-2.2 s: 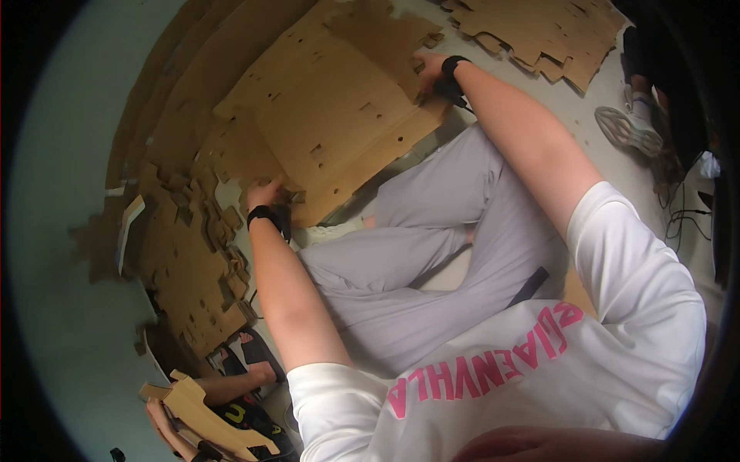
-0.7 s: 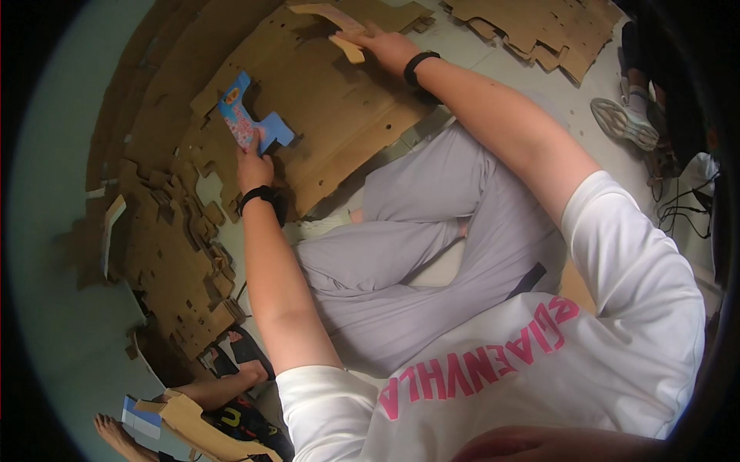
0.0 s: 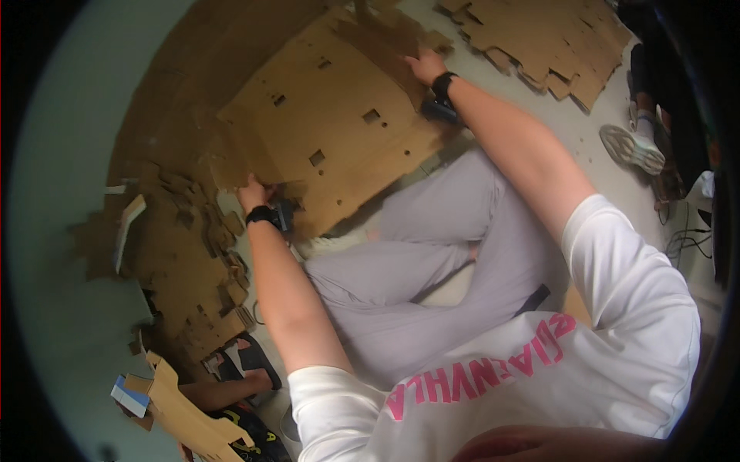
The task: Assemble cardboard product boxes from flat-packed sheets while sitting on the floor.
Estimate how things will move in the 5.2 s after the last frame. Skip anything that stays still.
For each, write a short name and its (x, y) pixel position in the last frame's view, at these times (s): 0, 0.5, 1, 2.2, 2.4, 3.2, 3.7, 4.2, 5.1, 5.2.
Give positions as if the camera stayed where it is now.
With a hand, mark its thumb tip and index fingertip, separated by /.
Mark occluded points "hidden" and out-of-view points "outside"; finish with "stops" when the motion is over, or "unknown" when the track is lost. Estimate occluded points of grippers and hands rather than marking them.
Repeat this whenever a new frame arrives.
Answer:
cardboard box sheet with lavender floral and peach print: (324, 121) (234, 38) (340, 128) (431, 172) (435, 182) (432, 204) (409, 212) (415, 207) (429, 202) (430, 203)
left hand: (255, 174)/(248, 183) (169, 210)/(184, 195) (227, 329)/(231, 305) (246, 105)/(220, 106) (255, 149)/(248, 123) (287, 226)/(285, 163) (310, 236)/(289, 170) (312, 230)/(301, 178) (310, 239)/(312, 187) (310, 239)/(312, 187)
right hand: (404, 57)/(412, 57) outside (593, 95)/(569, 79) (570, 166)/(556, 160) (571, 167)/(557, 160) (504, 273)/(481, 245) (374, 170)/(334, 168) (392, 180)/(352, 177) (414, 180)/(362, 178) (415, 180)/(363, 178)

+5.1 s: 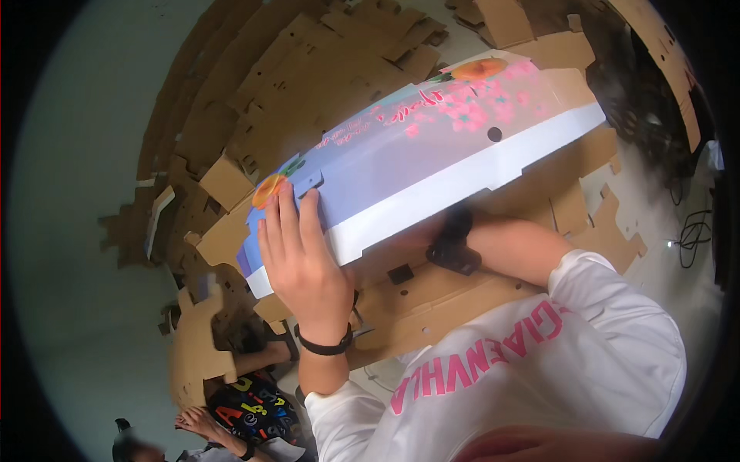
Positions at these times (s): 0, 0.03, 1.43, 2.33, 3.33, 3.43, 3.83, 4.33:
cardboard box sheet with lavender floral and peach print: (410, 199) (411, 200) (411, 191) (422, 184) (459, 180) stops
left hand: (311, 237)/(305, 194) (310, 237)/(305, 194) (304, 186)/(303, 159) (301, 165)/(300, 154) (423, 88)/(424, 75) (415, 81)/(414, 73) (391, 59)/(393, 65) (394, 66)/(391, 67)
right hand: (393, 180)/(346, 182) (394, 181)/(347, 183) (357, 189)/(325, 187) (403, 145)/(382, 153) (457, 120)/(442, 101) stops

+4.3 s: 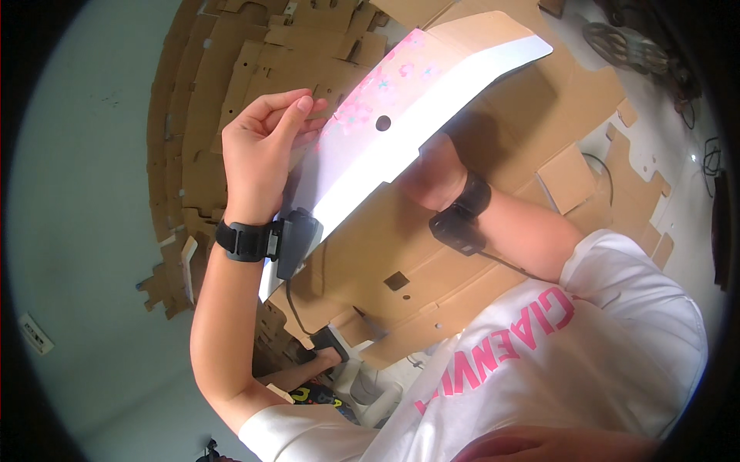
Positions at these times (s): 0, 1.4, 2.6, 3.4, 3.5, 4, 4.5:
cardboard box sheet with lavender floral and peach print: (410, 191) (413, 186) (420, 170) (420, 172) (421, 170) (417, 173) (394, 193)
left hand: (305, 102)/(308, 99) (349, 127)/(340, 98) (275, 138)/(315, 98) (327, 89)/(342, 83) (331, 94)/(343, 80) (321, 93)/(326, 91) (160, 216)/(145, 175)
right hand: (402, 127)/(380, 109) (397, 110)/(360, 103) (353, 153)/(340, 96) (363, 152)/(345, 106) (367, 145)/(349, 105) (370, 144)/(354, 105) (370, 137)/(349, 131)

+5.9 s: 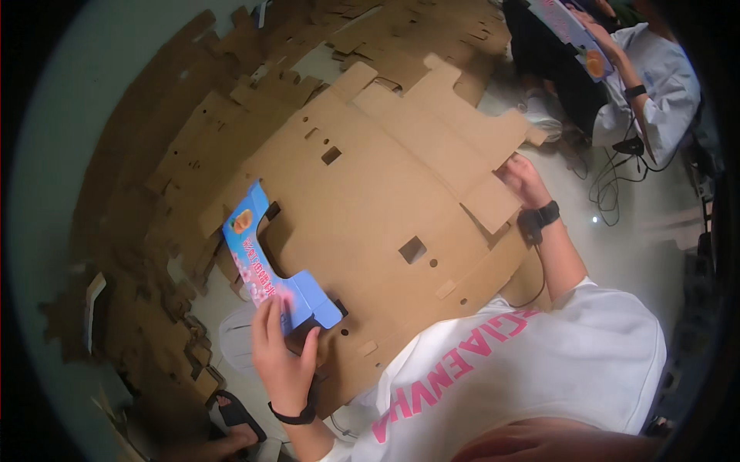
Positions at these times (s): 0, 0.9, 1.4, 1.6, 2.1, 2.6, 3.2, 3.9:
cardboard box sheet with lavender floral and peach print: (364, 214) (322, 208) (328, 193) (331, 131) (418, 33) (419, 53) (429, 57) (406, 73)
left hand: (311, 329)/(280, 300) (238, 348)/(250, 338) (237, 342)/(252, 329) (238, 283)/(250, 268) (313, 206)/(304, 194) (296, 218)/(298, 211) (303, 217)/(308, 212) (225, 213)/(231, 233)
right hand: (507, 155)/(495, 137) (533, 162)/(510, 173) (461, 268)/(445, 247) (463, 179)/(449, 157) (450, 71)/(440, 75) (416, 84)/(416, 72) (419, 73)/(418, 68) (370, 115)/(362, 112)

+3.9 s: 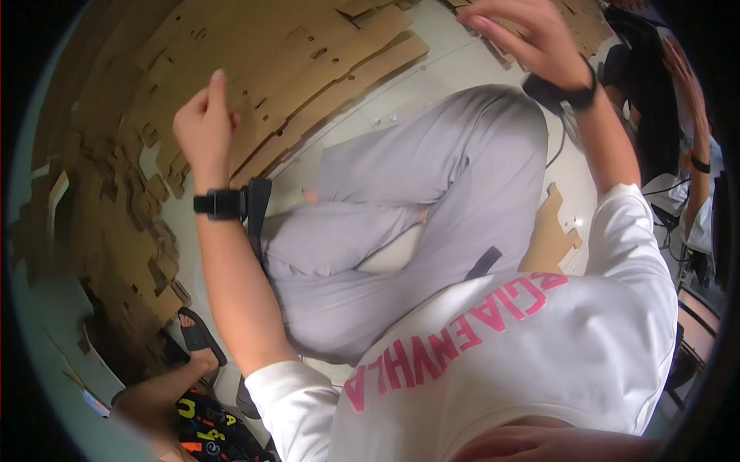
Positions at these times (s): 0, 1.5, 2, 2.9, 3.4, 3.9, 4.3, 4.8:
cardboard box sheet with green and blue floral print: (237, 64) (240, 45) (353, 160) (393, 196) (364, 197) (392, 180) (396, 177) (386, 185)
left hand: (233, 80)/(233, 108) (236, 116)/(240, 108) (228, 389)/(224, 355) (381, 384)/(375, 351) (41, 159)/(50, 152) (105, 118)/(137, 89) (122, 116)/(120, 104) (153, 88)/(134, 76)
right hand: (492, 33)/(479, 24) (467, 346)/(487, 318) (500, 188)/(470, 135) (595, 174)/(574, 145) (556, 168)/(545, 155) (589, 160)/(582, 131) (600, 196)/(610, 136) (393, 72)/(412, 89)

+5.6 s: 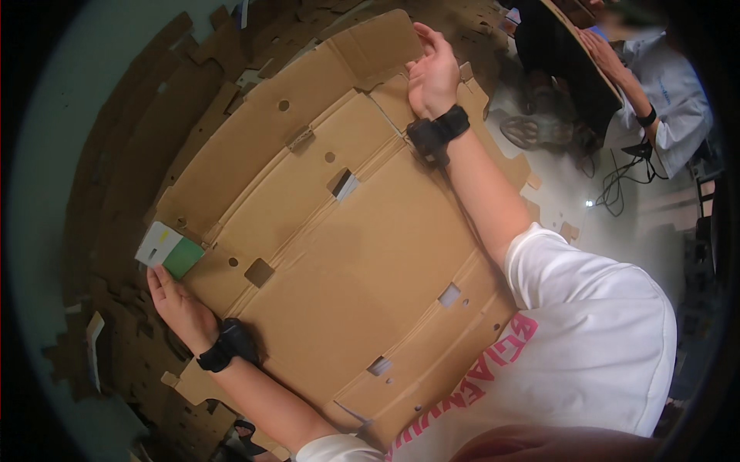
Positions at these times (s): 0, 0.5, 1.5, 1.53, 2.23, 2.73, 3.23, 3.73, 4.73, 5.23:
cardboard box sheet with green and blue floral print: (353, 271) (350, 277) (339, 291) (340, 293) (348, 284) (348, 282) (340, 293) (350, 280) (361, 261) (347, 280)
left hand: (159, 267)/(159, 255) (165, 266)/(160, 252) (202, 282)/(181, 286) (202, 283)/(182, 287) (191, 314)/(176, 276) (179, 294)/(181, 249) (239, 345)/(210, 310) (261, 329)/(214, 318) (333, 422)/(286, 394) (331, 436)/(304, 400)
right hand: (441, 34)/(419, 25) (333, 87)/(330, 48) (417, 55)/(350, 92) (430, 39)/(362, 89) (371, 39)/(346, 80) (380, 41)/(352, 76) (426, 151)/(397, 102) (445, 162)/(432, 122) (554, 282)/(541, 258) (522, 316)/(501, 301)

